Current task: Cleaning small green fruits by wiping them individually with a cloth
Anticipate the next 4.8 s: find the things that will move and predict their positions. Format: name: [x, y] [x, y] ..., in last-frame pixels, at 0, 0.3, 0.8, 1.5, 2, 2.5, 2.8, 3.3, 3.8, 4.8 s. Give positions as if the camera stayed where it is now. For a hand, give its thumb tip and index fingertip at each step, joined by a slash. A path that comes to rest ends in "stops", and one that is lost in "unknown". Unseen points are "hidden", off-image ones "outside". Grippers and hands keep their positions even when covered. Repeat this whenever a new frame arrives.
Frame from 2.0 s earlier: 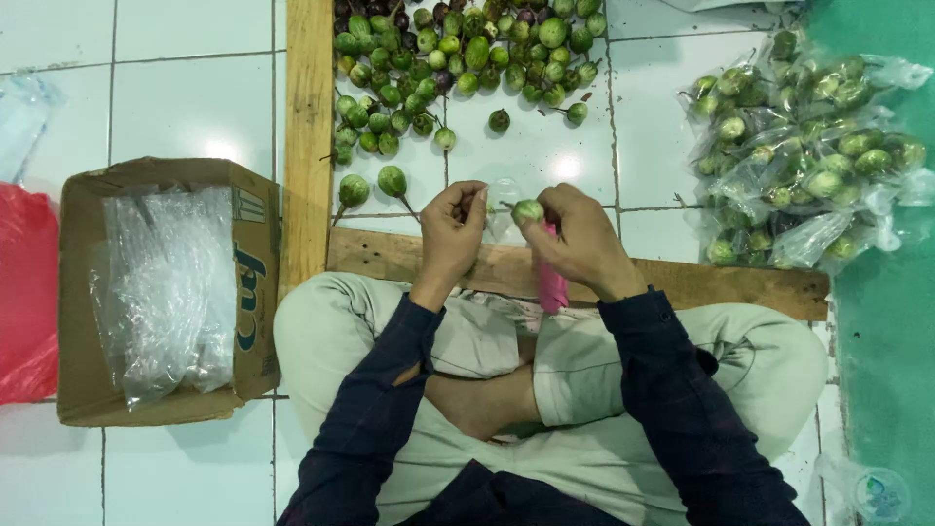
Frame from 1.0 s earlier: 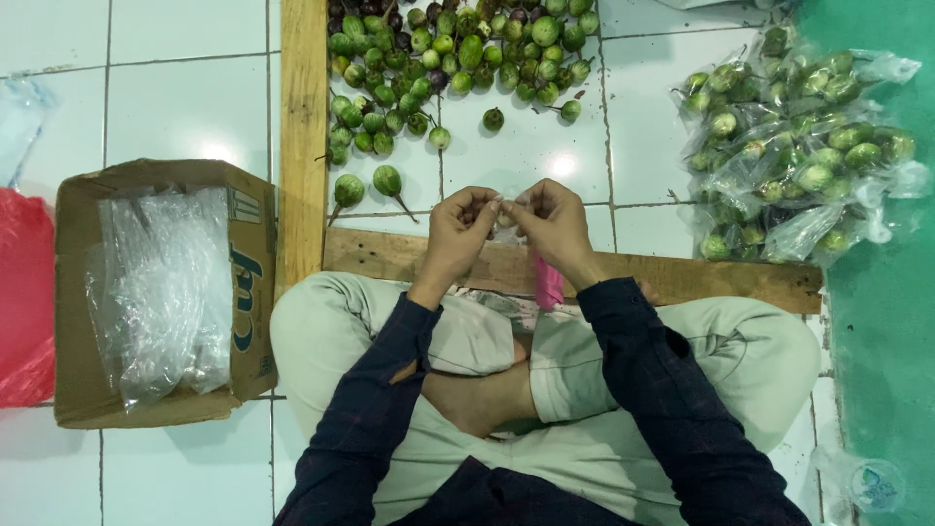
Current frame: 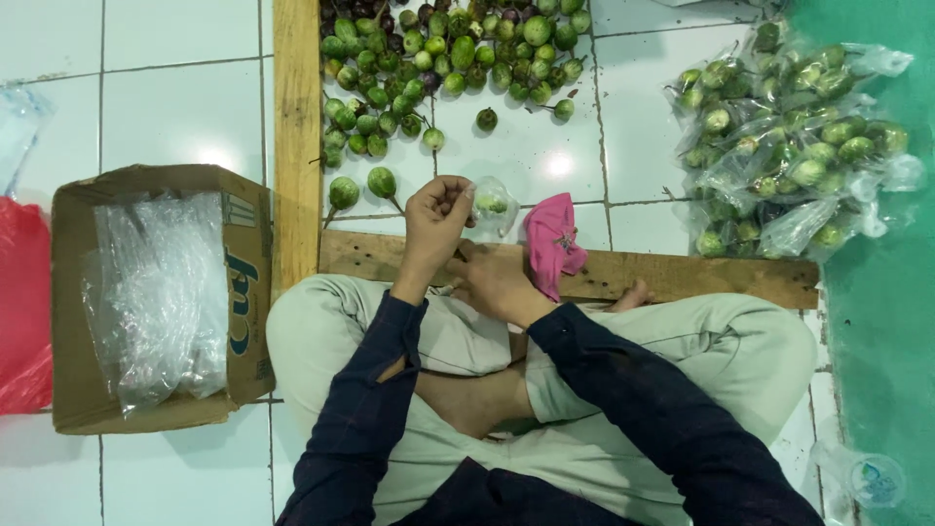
dark green round fruit: [455, 275] [454, 281] [484, 204] [502, 205] [512, 206] hidden hidden hidden hidden hidden
left hand: [469, 193]/[474, 190] [465, 193]/[466, 188] [471, 191]/[471, 187] [493, 203]/[496, 200] [479, 198]/[483, 192] [489, 209]/[492, 202] [478, 198]/[485, 196] [477, 199]/[480, 194] [474, 204]/[480, 199] [470, 199]/[479, 189]
right hand: [459, 291]/[449, 269] [452, 294]/[440, 264] [473, 220]/[490, 193] [501, 199]/[526, 199] [511, 213]/[522, 206] [520, 205]/[516, 192] [511, 199]/[503, 180] [523, 207]/[518, 192] [521, 198]/[508, 190] [519, 203]/[508, 178]

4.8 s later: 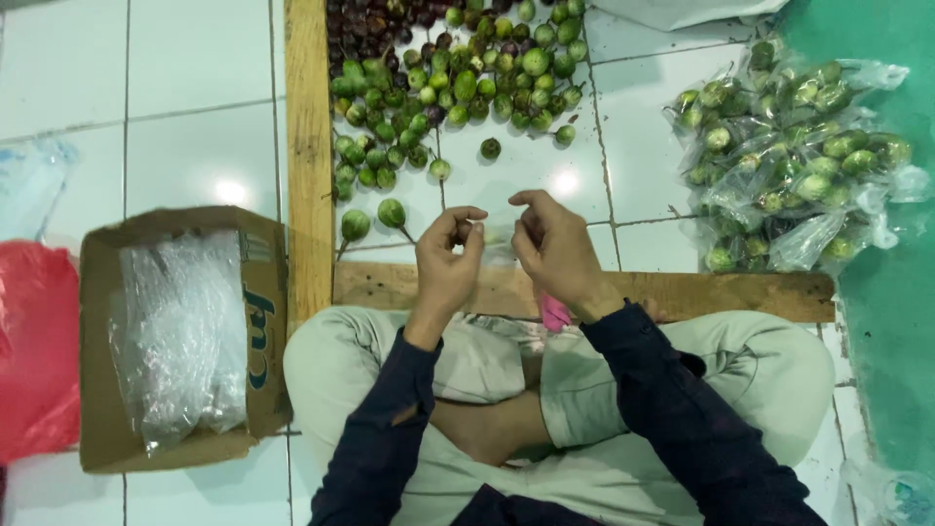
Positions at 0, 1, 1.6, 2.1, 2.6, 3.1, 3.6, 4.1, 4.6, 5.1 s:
small clear plastic bag: [498, 241] [506, 248] [505, 245] [500, 239] [498, 242] [481, 298] [489, 195] [525, 272] [550, 240] [724, 125]
left hand: [475, 227]/[483, 218] [492, 227]/[497, 206] [487, 225]/[491, 197] [479, 219]/[481, 191] [527, 275]/[530, 232] [484, 261]/[502, 271] [475, 211]/[484, 202] [529, 254]/[527, 257] [536, 206]/[539, 205] [726, 141]/[696, 110]
right hand: [522, 230]/[511, 207] [521, 227]/[518, 188] [524, 220]/[521, 180] [520, 220]/[527, 165] [502, 245]/[498, 230] [501, 270]/[484, 237] [497, 227]/[485, 230] [538, 243]/[525, 229] [561, 225]/[555, 227] [775, 112]/[774, 110]

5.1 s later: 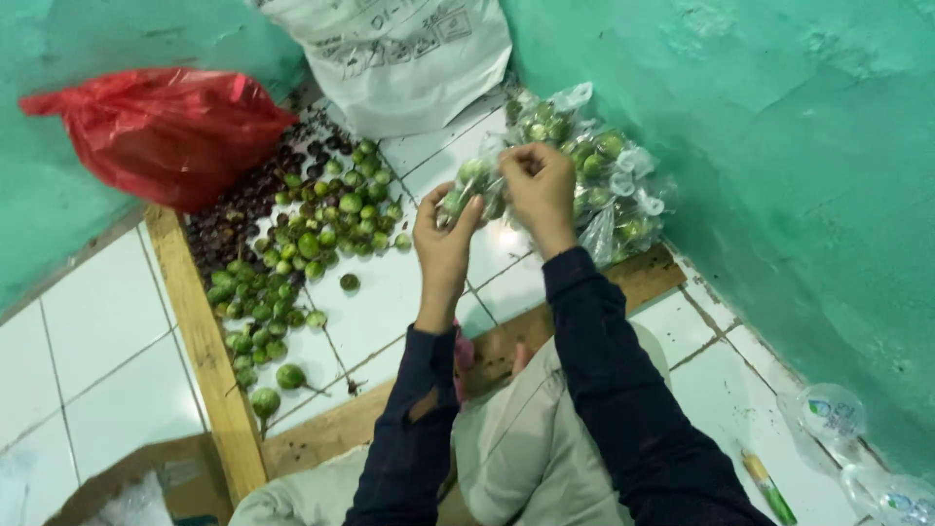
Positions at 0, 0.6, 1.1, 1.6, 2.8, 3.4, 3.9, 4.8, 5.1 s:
small clear plastic bag: [475, 187] [549, 134] [569, 125] [553, 130] hidden hidden hidden hidden hidden
pink cloth: [463, 355] [463, 355] [463, 355] [463, 355] [447, 342] [416, 335] [414, 336] [347, 352] [377, 358]
left hand: [477, 199]/[453, 185] [557, 119]/[536, 122] [552, 128]/[550, 113] [519, 164]/[519, 150] [352, 372]/[350, 360] [371, 365]/[370, 353] [348, 274]/[332, 263] [384, 332]/[388, 334] [380, 331]/[382, 336]
right hand: [504, 159]/[501, 159] [594, 118]/[582, 139] [502, 127]/[510, 108] [472, 137]/[475, 120] [426, 347]/[439, 306] [426, 334]/[432, 302] [426, 334]/[434, 314] [367, 326]/[372, 297] [386, 331]/[386, 318]

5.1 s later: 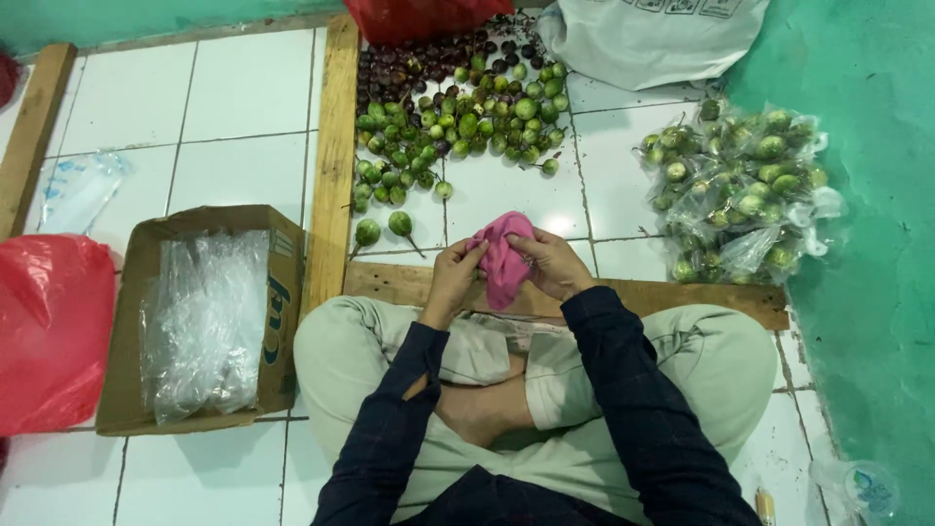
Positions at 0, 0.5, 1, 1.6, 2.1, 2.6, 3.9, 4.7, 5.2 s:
pink cloth: [503, 256] [493, 222] [492, 217] [488, 227] [485, 225] [526, 214] [509, 209] [497, 208] [498, 210]
green round fruit with pale end: hidden [482, 244] [455, 235] hidden hidden [468, 232] [498, 216] [487, 232] [482, 222]
left hand: [488, 242]/[486, 246] [501, 256]/[499, 245] [474, 232]/[461, 230] [465, 228]/[462, 234] [469, 229]/[472, 230] [457, 224]/[473, 213] [500, 228]/[496, 206] [508, 240]/[499, 217] [494, 228]/[481, 204]
right hand: [508, 240]/[508, 231] [500, 219]/[490, 233] [492, 226]/[486, 225] [521, 224]/[517, 235] [496, 200]/[496, 218] [516, 224]/[516, 212] [500, 217]/[498, 218] [508, 209]/[503, 236] [509, 201]/[487, 224]

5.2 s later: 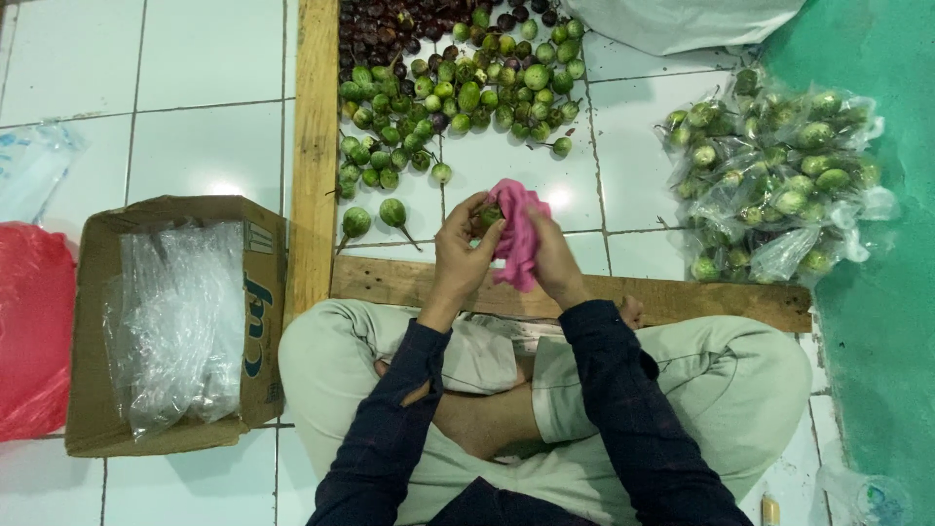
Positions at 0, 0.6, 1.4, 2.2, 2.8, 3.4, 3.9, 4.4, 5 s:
pink cloth: [516, 231] [529, 219] [516, 222] [514, 224] [512, 224] [507, 208] [532, 220] [517, 216] [510, 215]
left hand: [501, 222]/[486, 194] [508, 226]/[496, 197] [488, 215]/[494, 198] [496, 231]/[487, 204] [503, 236]/[500, 209] [496, 233]/[486, 199] [504, 230]/[496, 199] [498, 240]/[503, 208] [502, 242]/[502, 231]
right hand: [521, 198]/[494, 221] [521, 198]/[511, 218] [536, 197]/[515, 215] [495, 216]/[502, 228] [495, 215]/[491, 216] [499, 217]/[494, 195] [530, 204]/[521, 222] [506, 220]/[506, 220] [495, 220]/[512, 219]

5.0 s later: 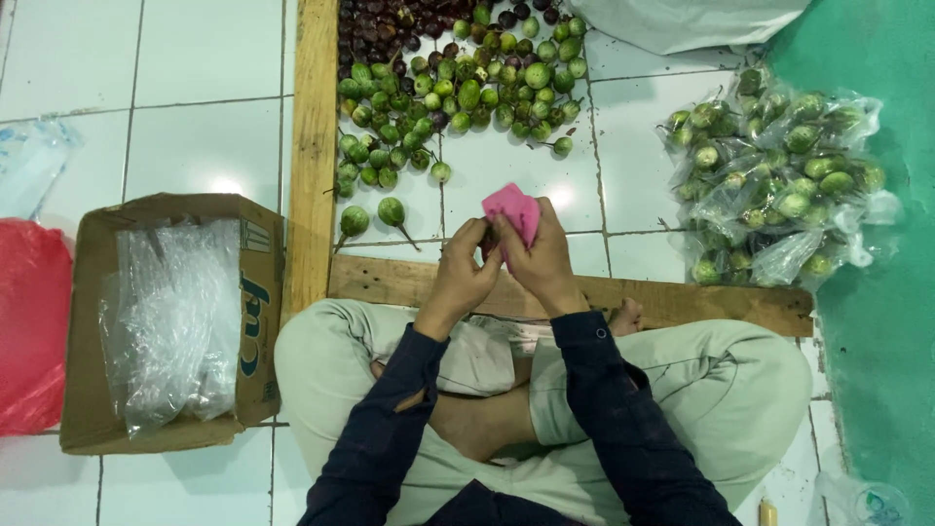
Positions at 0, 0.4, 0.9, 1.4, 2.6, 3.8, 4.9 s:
pink cloth: [511, 216] [517, 222] [512, 235] [491, 233] [512, 224] [502, 224] [503, 231]
green round fruit with pale end: [496, 227] [496, 225] [463, 216] [448, 211] [504, 237] hidden hidden
left hand: [502, 244]/[502, 232] [494, 223]/[505, 224] [448, 206]/[468, 207] [429, 201]/[457, 208] [512, 249]/[509, 227] [497, 232]/[490, 204] [494, 245]/[470, 190]
right hand: [496, 222]/[513, 220] [536, 210]/[515, 239] [562, 197]/[540, 213] [506, 220]/[506, 239] [506, 208]/[494, 194] [523, 206]/[516, 190] [497, 220]/[510, 198]

